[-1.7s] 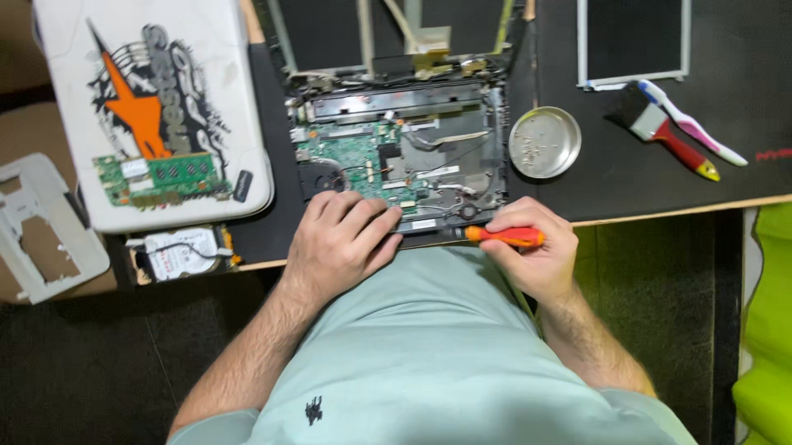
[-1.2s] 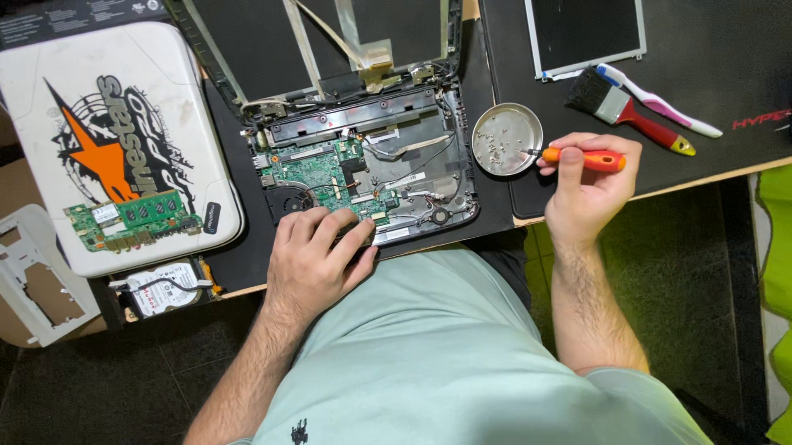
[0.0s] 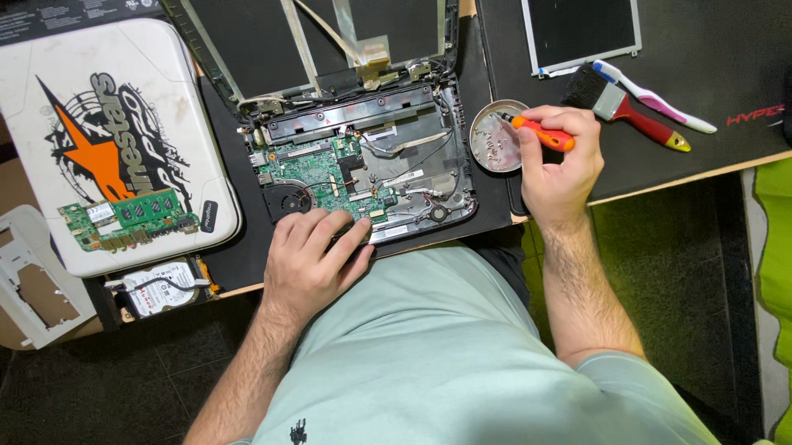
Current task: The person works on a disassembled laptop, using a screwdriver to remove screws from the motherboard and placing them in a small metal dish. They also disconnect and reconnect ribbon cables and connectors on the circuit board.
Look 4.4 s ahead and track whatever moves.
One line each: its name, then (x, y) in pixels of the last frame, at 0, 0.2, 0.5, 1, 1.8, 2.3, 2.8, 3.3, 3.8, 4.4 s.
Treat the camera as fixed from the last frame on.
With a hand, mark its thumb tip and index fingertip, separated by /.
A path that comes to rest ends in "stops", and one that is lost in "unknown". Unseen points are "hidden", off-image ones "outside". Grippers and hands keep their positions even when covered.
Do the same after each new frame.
orange-handled screwdriver: (535, 131) (532, 129) (534, 132) (523, 158) (360, 228) (357, 232) (356, 234) (356, 236) (356, 239) (358, 227)
left hand: (369, 240)/(368, 225) (342, 249)/(339, 242) (319, 254)/(313, 252) (298, 233)/(297, 244) (310, 232)/(296, 223) (306, 233)/(302, 232) (297, 229)/(299, 232) (298, 228)/(297, 233) (301, 229)/(300, 232) (297, 256)/(285, 249)
right hand: (524, 122)/(545, 130) (522, 125)/(543, 130) (524, 123)/(547, 125) (509, 155)/(539, 148) (348, 233)/(371, 220) (343, 236)/(366, 224) (344, 238)/(366, 226) (340, 244)/(365, 231) (341, 244)/(363, 232) (344, 237)/(361, 213)

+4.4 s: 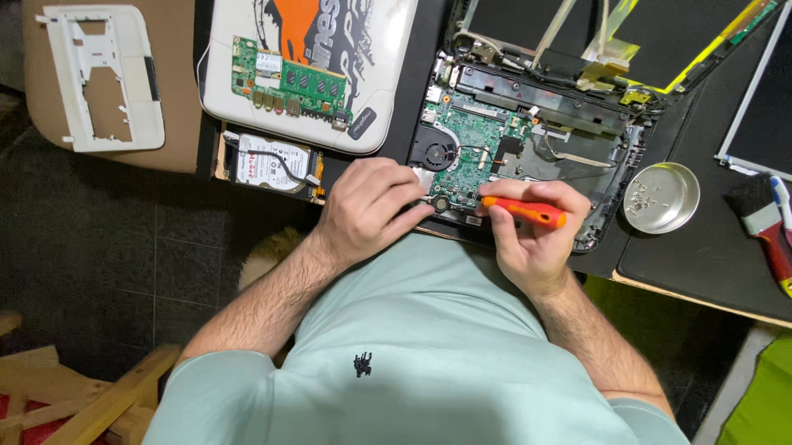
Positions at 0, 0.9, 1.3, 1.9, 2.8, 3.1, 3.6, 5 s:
orange-handled screwdriver: (515, 209) (477, 198) (478, 199) (473, 199) (471, 197) (463, 193) (451, 193) hidden
left hand: (434, 203)/(427, 191) (430, 216)/(423, 197) (430, 214)/(422, 198) (427, 214)/(424, 203) (426, 213)/(424, 205) (426, 215)/(427, 202) (425, 208)/(416, 209) (427, 210)/(417, 210)
right hand: (494, 210)/(528, 198) (456, 195)/(476, 181) (456, 196)/(475, 180) (455, 195)/(472, 180) (453, 192)/(466, 181) (451, 193)/(460, 180) (475, 193)/(479, 197) (473, 189)/(476, 207)

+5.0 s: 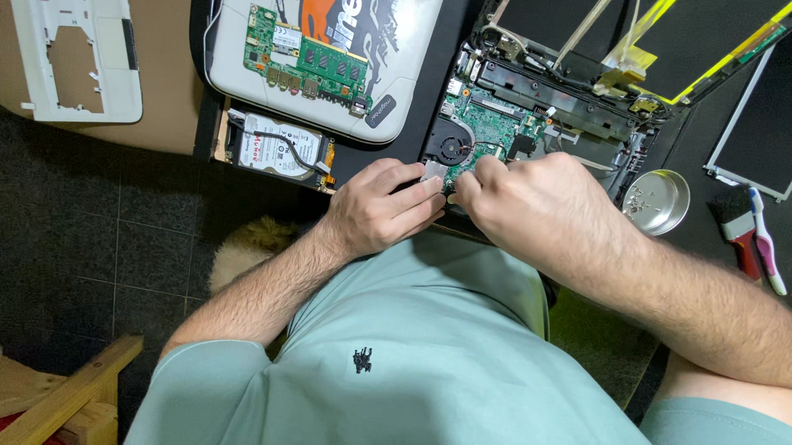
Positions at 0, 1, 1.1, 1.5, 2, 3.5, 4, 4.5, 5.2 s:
orange-handled screwdriver: hidden hidden (461, 192) (464, 189) hidden hidden hidden (575, 148) (559, 79)
left hand: (442, 202)/(431, 201) (442, 209)/(433, 192) (442, 208)/(434, 191) (443, 208)/(435, 191) (443, 209)/(433, 193) (444, 210)/(434, 191) (446, 208)/(436, 193) (477, 84)/(481, 63) (479, 66)/(470, 64)
right hand: (491, 183)/(494, 202) (489, 188)/(491, 193) (476, 189)/(494, 193) (479, 187)/(501, 194) (496, 185)/(494, 187) (477, 192)/(481, 203) (478, 187)/(475, 190) (543, 149)/(567, 137) (538, 78)/(541, 66)

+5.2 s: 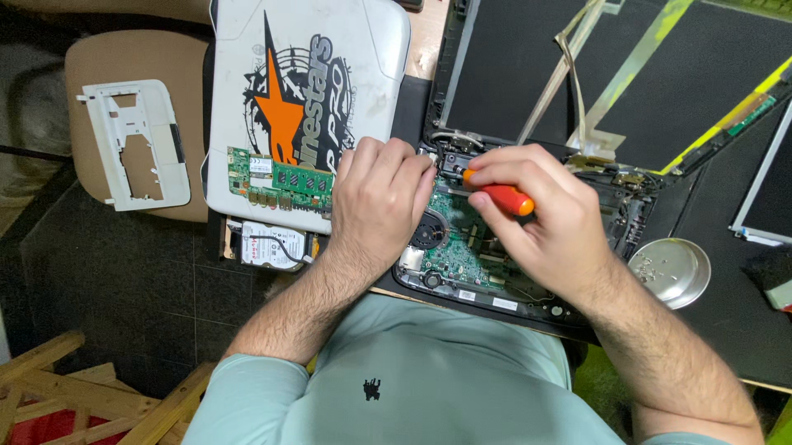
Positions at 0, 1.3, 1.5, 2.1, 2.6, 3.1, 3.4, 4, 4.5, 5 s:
orange-handled screwdriver: (495, 193) (465, 186) (458, 185) (443, 196) (447, 198) (418, 206) (421, 200) (420, 201) (426, 208) (498, 377)
left hand: (433, 166)/(424, 166) (429, 168)/(417, 130) (429, 169)/(418, 128) (430, 171)/(418, 137) (430, 169)/(418, 136) (429, 172)/(414, 135) (428, 171)/(412, 135) (425, 170)/(412, 136) (426, 168)/(415, 133) (442, 255)/(446, 229)
right hand: (474, 193)/(476, 181) (456, 188)/(450, 181) (454, 188)/(449, 182) (450, 196)/(448, 187) (454, 198)/(454, 188) (445, 204)/(442, 192) (447, 194)/(446, 186) (447, 194)/(441, 190) (442, 196)/(439, 192) (480, 292)/(474, 286)

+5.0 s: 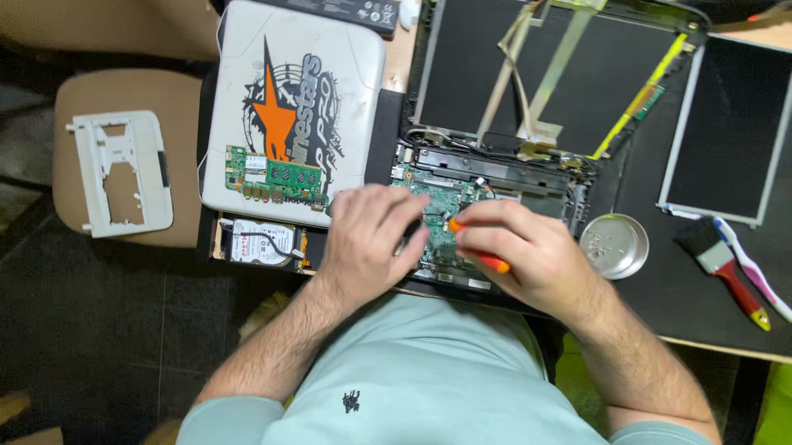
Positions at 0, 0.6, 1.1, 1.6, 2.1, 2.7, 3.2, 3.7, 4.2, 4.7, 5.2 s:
orange-handled screwdriver: (475, 247) (514, 296) (615, 276) (635, 258) (663, 264) (650, 269) stops
grey cable with white connector: (497, 200) (497, 200) (497, 200) (497, 200) (497, 200) (497, 200) (481, 191) stops
left hand: (425, 227)/(427, 202) (453, 293)/(453, 281) (428, 278)/(416, 278) (427, 276)/(410, 276) (427, 279)/(406, 278) (436, 268)/(411, 274) (476, 264)/(464, 200) (472, 263)/(460, 200) (471, 259)/(459, 201) (469, 255)/(457, 200) (469, 252)/(455, 201)
right hand: (459, 245)/(454, 238) (507, 299)/(514, 307) (587, 269)/(614, 255) (618, 245)/(632, 230) (667, 266)/(682, 251) (622, 254)/(622, 254) (490, 189)/(495, 188) (484, 190)/(493, 197) (484, 194)/(485, 196) stops

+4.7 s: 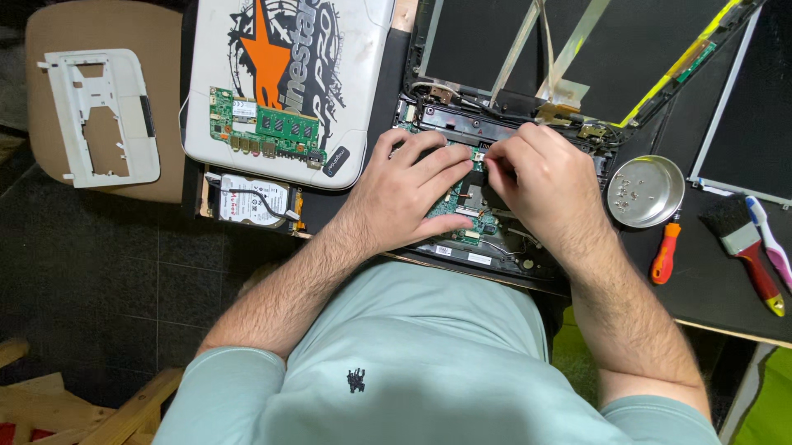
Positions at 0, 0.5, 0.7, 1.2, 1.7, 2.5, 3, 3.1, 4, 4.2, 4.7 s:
left hand: (478, 224)/(468, 164) (477, 221)/(466, 164) (476, 221)/(465, 164) (475, 219)/(465, 165) (474, 219)/(464, 164) (476, 225)/(467, 167) (475, 222)/(469, 165) (471, 212)/(469, 167) (463, 202)/(452, 211) (460, 204)/(447, 214) (466, 209)/(466, 210)
right hand: (498, 155)/(498, 159) (493, 155)/(496, 160) (495, 156)/(496, 160) (494, 157)/(494, 159) (493, 160)/(495, 162) (487, 156)/(487, 159) (487, 157)/(488, 160) (488, 157)/(489, 158) (485, 166)/(485, 163) (485, 166)/(483, 164) (483, 171)/(482, 169)

